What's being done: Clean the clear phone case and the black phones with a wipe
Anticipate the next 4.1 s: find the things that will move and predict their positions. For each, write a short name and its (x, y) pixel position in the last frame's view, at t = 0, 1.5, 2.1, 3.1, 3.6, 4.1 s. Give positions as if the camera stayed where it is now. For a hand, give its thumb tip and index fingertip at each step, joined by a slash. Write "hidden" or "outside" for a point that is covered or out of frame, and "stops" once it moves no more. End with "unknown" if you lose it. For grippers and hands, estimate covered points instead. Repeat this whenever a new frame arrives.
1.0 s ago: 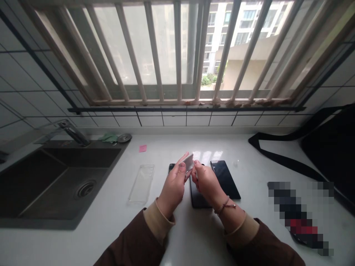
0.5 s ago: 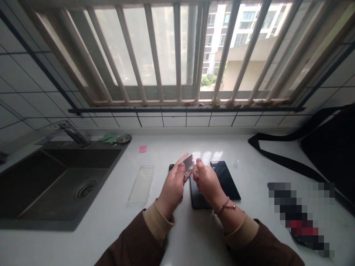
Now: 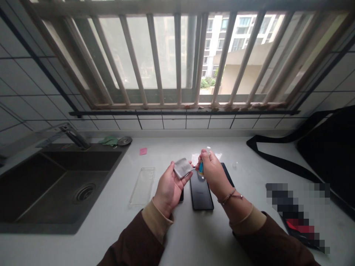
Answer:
gray cleaning wipe: (183, 168) (181, 170) (184, 170) (187, 164) (189, 161) (182, 162)
small white bottle with blue label: (201, 166) (189, 148) stops
black phone case: (201, 191) (201, 191) (201, 191) (199, 185) (198, 184) (194, 184)
left hand: (175, 162)/(185, 160) (176, 164)/(181, 163) (179, 164)/(186, 163) (211, 205)/(210, 210) (212, 199)/(211, 203) (217, 209)/(213, 199)
right hand: (204, 149)/(201, 158) (182, 146)/(184, 147) (202, 152)/(200, 155) (190, 162)/(193, 172) (192, 161)/(194, 169) (186, 159)/(182, 168)

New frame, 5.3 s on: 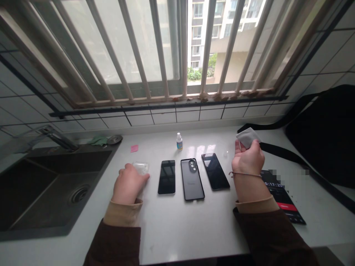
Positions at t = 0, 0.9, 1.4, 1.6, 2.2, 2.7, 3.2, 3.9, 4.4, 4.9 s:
gray cleaning wipe: (248, 137) (200, 151) (177, 161) (175, 166) (174, 162) (164, 179) (166, 182) (174, 166) (169, 177) (174, 164)
clear phone case: (137, 177) (140, 164) (177, 174) (175, 176) (176, 178) (161, 169) (157, 169) (174, 177) (156, 168) (175, 177)
left hand: (146, 174)/(132, 169) (140, 158)/(144, 149) (173, 161)/(188, 160) (170, 162)/(185, 158) (173, 164)/(185, 160) (151, 158)/(163, 152) (144, 158)/(155, 153) (172, 162)/(181, 158) (148, 155)/(157, 151) (171, 161)/(183, 158)
right hand: (255, 141)/(252, 138) (203, 147)/(200, 149) (181, 167)/(175, 158) (177, 172)/(168, 161) (179, 172)/(171, 156) (172, 182)/(158, 173) (171, 184)/(162, 185) (178, 174)/(166, 165) (172, 176)/(163, 178) (181, 171)/(169, 163)

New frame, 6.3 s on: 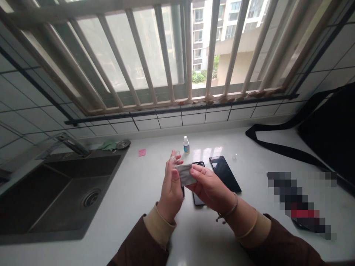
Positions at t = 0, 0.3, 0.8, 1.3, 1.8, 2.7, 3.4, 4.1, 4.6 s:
gray cleaning wipe: (186, 174) (193, 166) (185, 164) (186, 164) (185, 166) (179, 173) (196, 157) (183, 183) (179, 179)
clear phone case: (177, 169) (182, 170) (188, 183) (189, 184) (180, 177) (178, 177) (184, 181) (171, 172) (161, 171)
left hand: (177, 168)/(176, 153) (188, 172)/(183, 155) (181, 164)/(193, 159) (184, 164)/(195, 161) (171, 162)/(176, 155) (168, 160)/(179, 154) (177, 161)/(188, 158) (157, 159)/(167, 154) (152, 169)/(155, 155)
right hand: (189, 169)/(179, 168) (199, 160)/(188, 157) (192, 172)/(180, 165) (194, 172)/(183, 163) (192, 174)/(183, 172) (189, 179)/(178, 174) (201, 165)/(194, 155) (190, 182)/(183, 187) (181, 176)/(175, 177)

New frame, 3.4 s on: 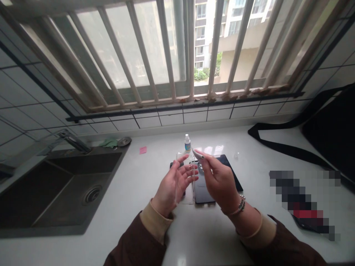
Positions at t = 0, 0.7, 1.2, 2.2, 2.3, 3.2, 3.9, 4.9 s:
gray cleaning wipe: (197, 155) (185, 181) (180, 177) (182, 197) (180, 186) (209, 150) (172, 188) (181, 170)
clear phone case: (185, 179) (172, 170) (162, 169) (167, 170) (169, 168) (180, 176) (171, 175) (182, 180)
left hand: (178, 159)/(189, 156) (158, 156)/(169, 152) (153, 166)/(156, 152) (171, 158)/(163, 157) (176, 160)/(163, 154) (176, 159)/(182, 153) (165, 158)/(174, 157) (176, 161)/(188, 157)
right hand: (203, 163)/(195, 153) (191, 180)/(184, 185) (183, 174)/(176, 174) (184, 188)/(181, 194) (184, 181)/(181, 186) (213, 153)/(207, 148) (183, 192)/(167, 189) (189, 179)/(174, 170)

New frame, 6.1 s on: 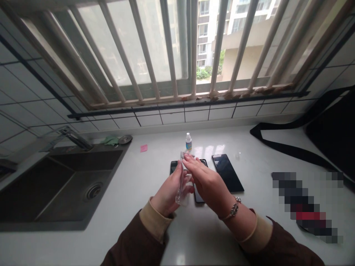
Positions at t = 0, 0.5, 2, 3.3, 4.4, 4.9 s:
gray cleaning wipe: (187, 158) (181, 165) (177, 175) (178, 174) (177, 188) (183, 174)
clear phone case: (185, 180) hidden (168, 168) (162, 165) (151, 162) (149, 174)
right hand: (192, 173)/(181, 160) (191, 176)/(177, 168) (188, 182)/(173, 176) (187, 180)/(174, 174) (182, 182)/(175, 182) (187, 170)/(181, 169)

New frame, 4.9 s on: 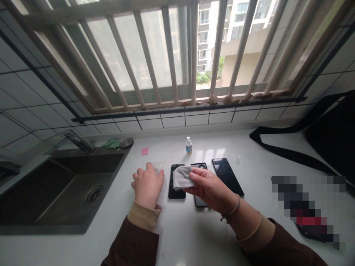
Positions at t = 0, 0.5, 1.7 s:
gray cleaning wipe: (183, 177) (183, 177) (195, 163)
left hand: (160, 170)/(150, 166) (161, 172)/(151, 171) (184, 178)/(172, 166)
right hand: (188, 173)/(181, 172) (188, 173)/(182, 173) (200, 161)/(196, 159)

